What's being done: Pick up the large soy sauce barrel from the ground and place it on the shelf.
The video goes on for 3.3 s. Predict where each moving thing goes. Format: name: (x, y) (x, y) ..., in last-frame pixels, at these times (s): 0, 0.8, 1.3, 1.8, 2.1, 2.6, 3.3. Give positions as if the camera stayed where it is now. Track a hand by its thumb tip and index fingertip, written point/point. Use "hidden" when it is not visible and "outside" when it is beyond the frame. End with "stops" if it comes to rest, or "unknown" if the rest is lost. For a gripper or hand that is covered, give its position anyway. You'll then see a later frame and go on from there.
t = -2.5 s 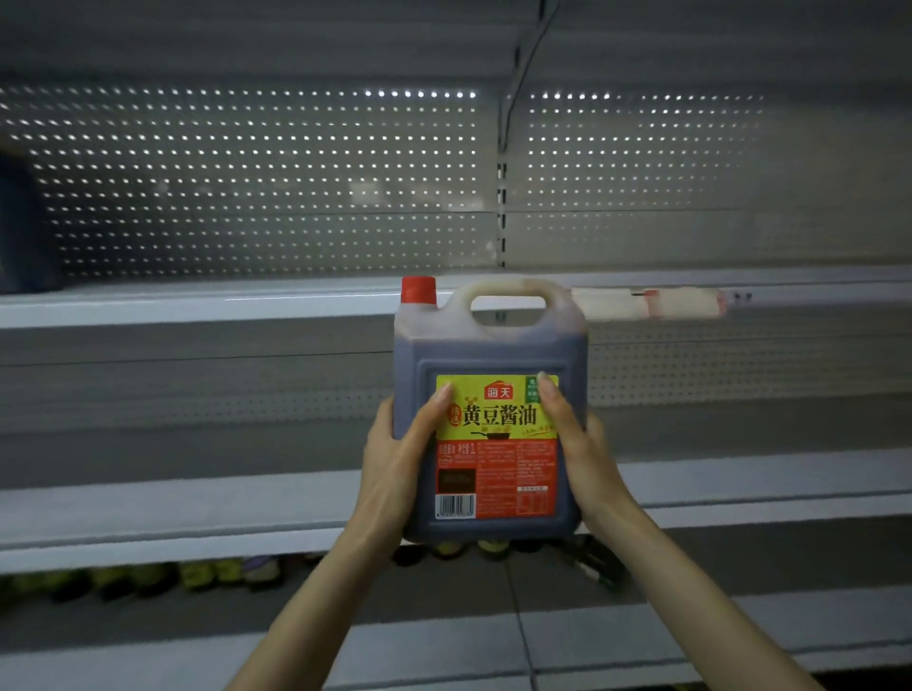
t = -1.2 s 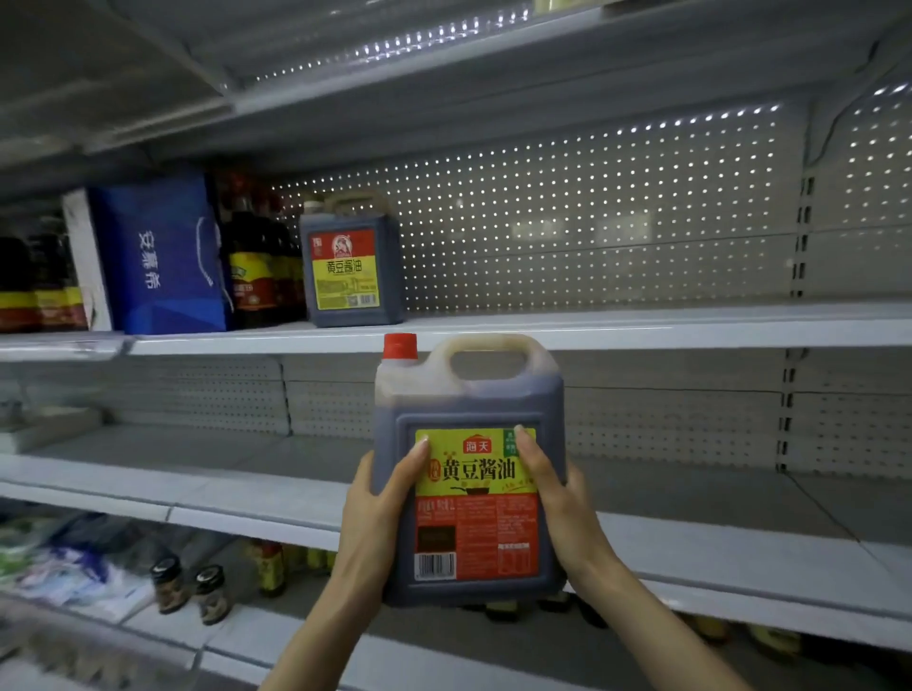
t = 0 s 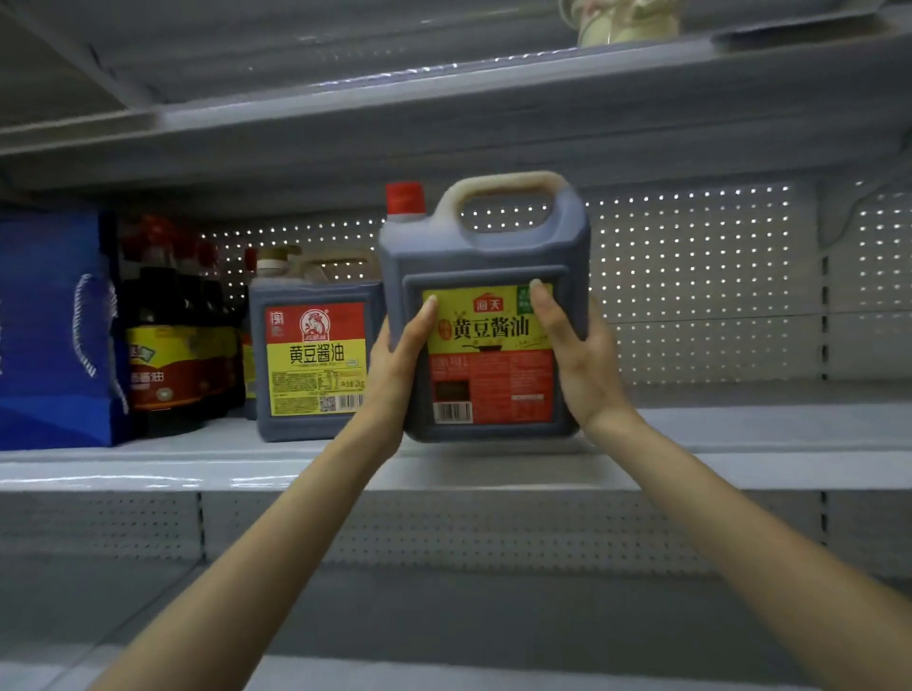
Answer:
red-capped rectangular soy sauce jug: (487, 316) (490, 348) (470, 345) (464, 345) (458, 344) (458, 344) hidden
left hand: (447, 303)/(437, 304) (512, 312)/(473, 245) (489, 317)/(468, 278) (472, 315)/(460, 275) (485, 339)/(474, 296) (662, 439)/(654, 359) outside
right hand: (531, 295)/(528, 290) (480, 424)/(565, 307) (464, 403)/(537, 324) (504, 387)/(543, 326) (582, 387)/(626, 322) outside unknown

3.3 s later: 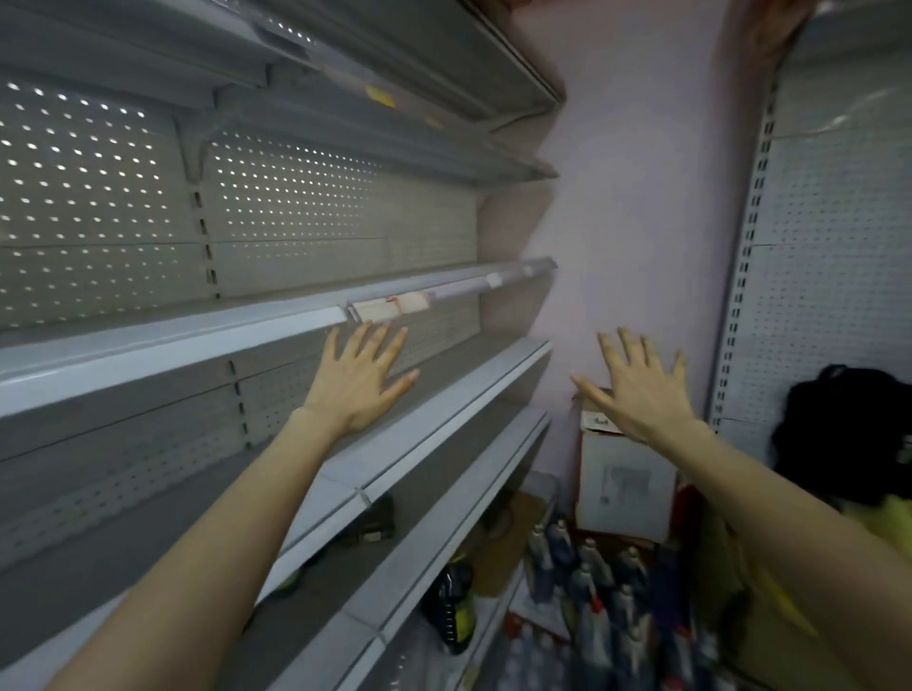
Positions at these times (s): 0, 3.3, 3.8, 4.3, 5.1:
red-capped rectangular soy sauce jug: (594, 648) outside (552, 610) (560, 516) (559, 375)
left hand: (413, 373)/(402, 322) (522, 579)/(509, 577) (539, 548)/(523, 541) (538, 483)/(534, 475) (536, 360)/(532, 361)
right hand: (574, 373)/(602, 327) (580, 622)/(591, 624) (549, 545)/(555, 546) (544, 444)/(555, 450) (550, 309)/(554, 310)

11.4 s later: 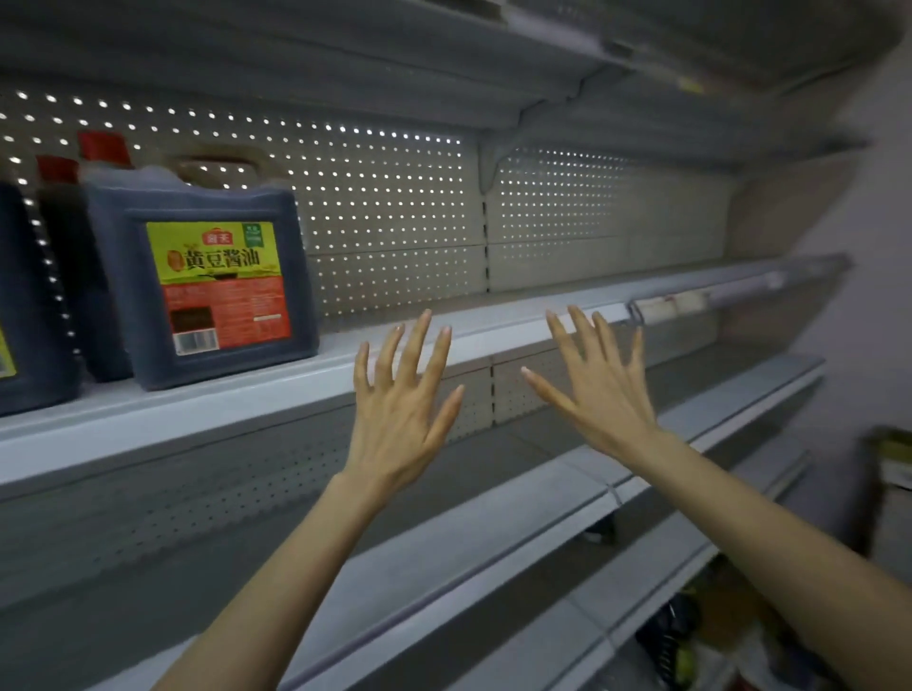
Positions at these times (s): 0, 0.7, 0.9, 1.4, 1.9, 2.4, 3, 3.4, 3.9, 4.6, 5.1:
gold-capped round soy sauce jug: hidden outside outside outside outside outside outside outside outside (875, 636) (902, 507)
left hand: (461, 381)/(442, 328) (670, 424)/(633, 399) (719, 441)/(676, 418) (753, 453)/(714, 442) (785, 471)/(758, 468) (820, 523)/(793, 526) (825, 600)/(801, 608) (782, 687)/(799, 669) (810, 672)/(784, 652) (866, 645)/(830, 623) (878, 542)/(870, 515)
right hand: (530, 374)/(551, 304) (884, 436)/(882, 384) outside (907, 487)/outside (902, 498)/outside outside outside outside outside (869, 607)/(891, 615) (901, 460)/(910, 477)

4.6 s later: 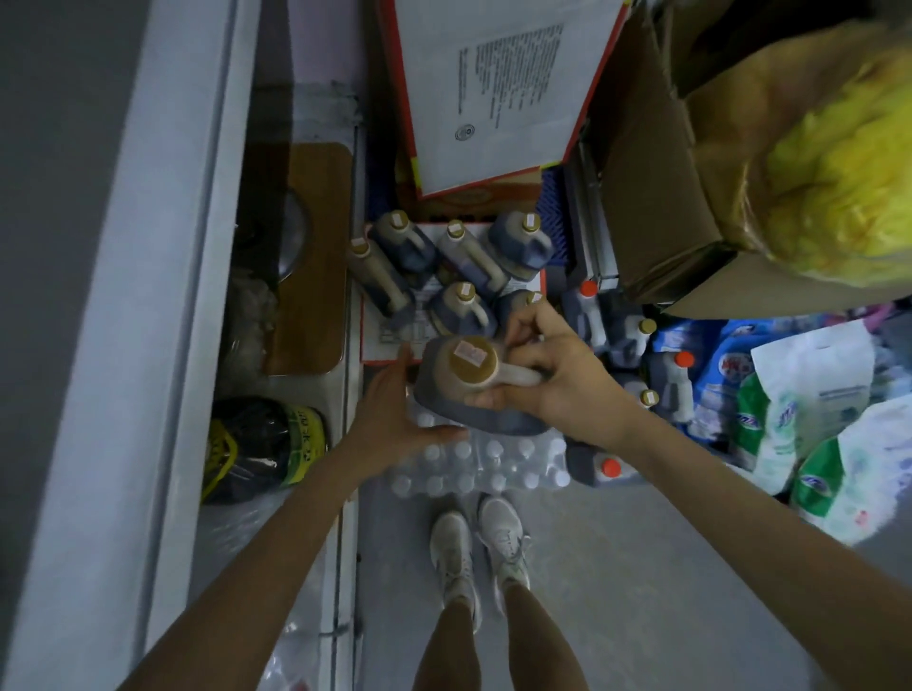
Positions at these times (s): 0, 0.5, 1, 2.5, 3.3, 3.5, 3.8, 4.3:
gold-capped round soy sauce jug: (477, 385) (489, 148) hidden hidden hidden hidden hidden hidden
left hand: (475, 426)/(417, 347) (455, 343)/(396, 208) unknown

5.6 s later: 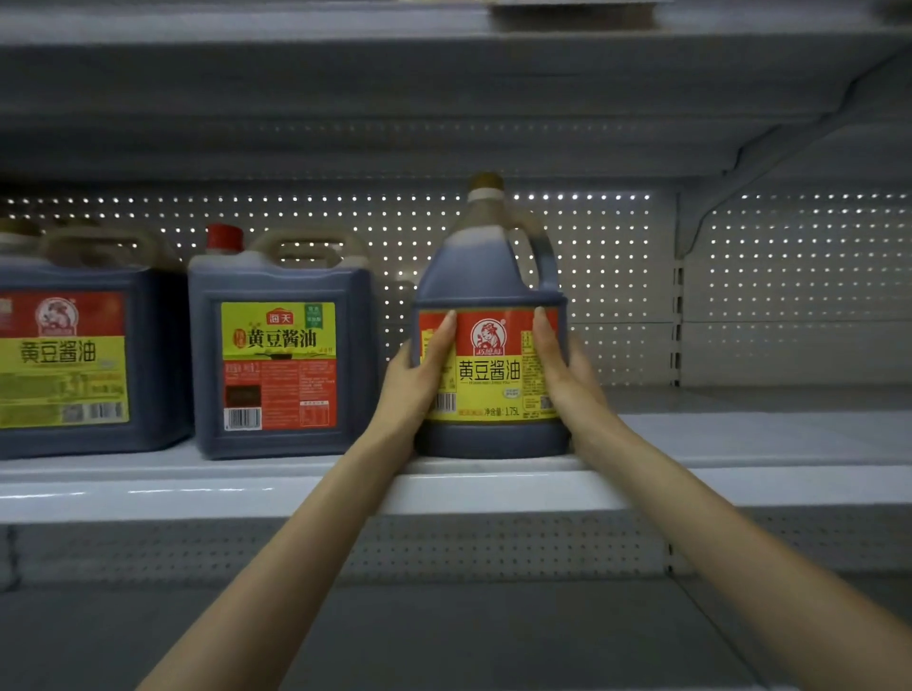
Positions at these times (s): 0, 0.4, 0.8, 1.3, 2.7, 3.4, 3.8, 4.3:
gold-capped round soy sauce jug: (489, 335) (490, 330) (480, 331) (468, 328) hidden hidden hidden hidden
left hand: (455, 318)/(462, 333) (482, 313)/(435, 289) (496, 323)/(427, 289) (479, 332)/(397, 299) outside outside outside outside
right hand: (533, 317)/(518, 320) (479, 394)/(542, 320) (463, 416)/(541, 323) (460, 410)/(528, 328) unknown

